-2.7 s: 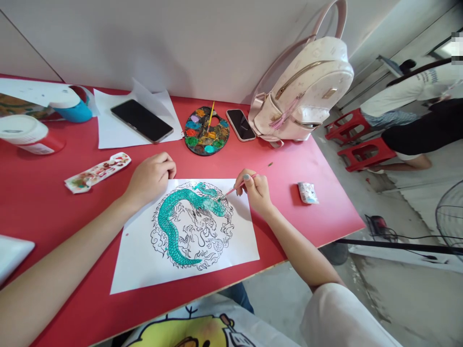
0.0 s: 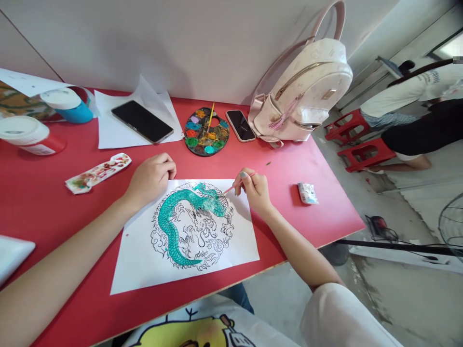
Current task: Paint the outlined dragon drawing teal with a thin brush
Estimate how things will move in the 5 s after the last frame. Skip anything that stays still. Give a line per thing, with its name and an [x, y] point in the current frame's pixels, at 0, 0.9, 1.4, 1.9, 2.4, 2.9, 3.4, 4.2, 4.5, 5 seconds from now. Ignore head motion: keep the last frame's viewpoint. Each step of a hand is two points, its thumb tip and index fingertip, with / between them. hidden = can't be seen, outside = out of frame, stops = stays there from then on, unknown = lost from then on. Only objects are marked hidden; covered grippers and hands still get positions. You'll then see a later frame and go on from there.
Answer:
thin pink paintbrush: [242, 179] [241, 184] [245, 182] [242, 184] [241, 187] [247, 186] [244, 187] [232, 165] stops
right hand: [241, 171]/[234, 190] [239, 175]/[233, 193] [242, 172]/[234, 191] [239, 174]/[232, 193] [237, 178]/[232, 197] [241, 180]/[234, 200] [240, 179]/[235, 199] [236, 170]/[223, 167] stops

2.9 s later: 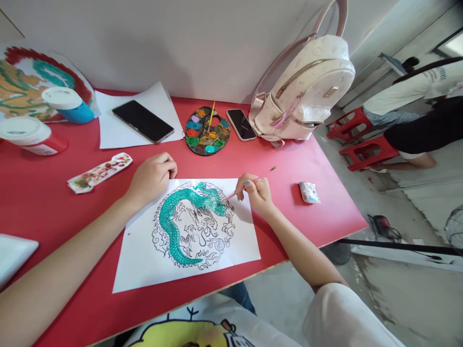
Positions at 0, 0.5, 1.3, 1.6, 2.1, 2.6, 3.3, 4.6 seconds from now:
thin pink paintbrush: [248, 185] [245, 186] [233, 164] [232, 166] [232, 165] [231, 165] [254, 161] [250, 179]
right hand: [242, 179]/[235, 199] [240, 178]/[236, 198] [236, 169]/[224, 166] [234, 170]/[221, 166] [233, 169]/[221, 166] [233, 169]/[222, 165] [261, 154]/[250, 163] [249, 160]/[246, 183]

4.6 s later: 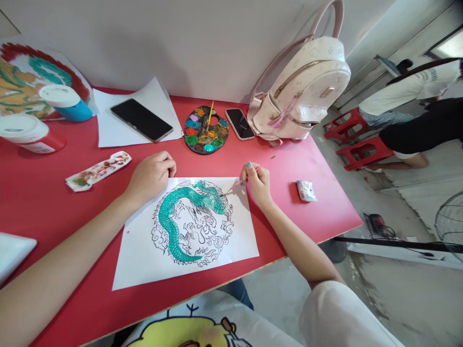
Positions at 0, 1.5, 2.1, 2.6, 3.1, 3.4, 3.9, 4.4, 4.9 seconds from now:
right hand: [248, 159]/[244, 182] [246, 165]/[244, 187] [238, 179]/[234, 194] [241, 178]/[237, 196] [238, 181]/[235, 197] [238, 181]/[235, 197] [239, 177]/[233, 193] [238, 178]/[233, 193] [232, 178]/[231, 194]

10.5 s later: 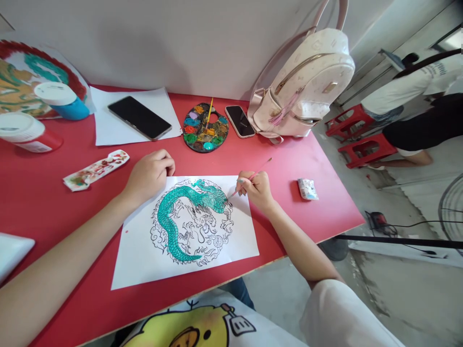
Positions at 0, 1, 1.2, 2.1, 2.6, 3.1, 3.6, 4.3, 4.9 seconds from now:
thin pink paintbrush: [249, 180] [247, 180] [246, 182] [253, 164] [232, 167] [230, 168] [230, 168] [231, 166] [239, 163]
right hand: [232, 175]/[234, 196] [231, 176]/[234, 196] [231, 177]/[235, 196] [242, 163]/[235, 169] [231, 170]/[221, 166] [230, 172]/[219, 164] [229, 170]/[218, 165] [230, 169]/[220, 163] [238, 163]/[228, 162]

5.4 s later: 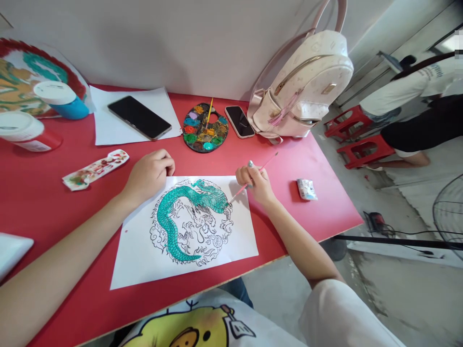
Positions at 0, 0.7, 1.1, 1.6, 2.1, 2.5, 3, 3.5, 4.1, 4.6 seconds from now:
right hand: [257, 157]/[252, 184] [245, 165]/[247, 191] [241, 167]/[246, 193] [240, 167]/[245, 193] [243, 164]/[247, 190] [243, 163]/[247, 189] [245, 163]/[248, 189] [246, 164]/[249, 189] [242, 170]/[246, 186] [237, 175]/[239, 195]

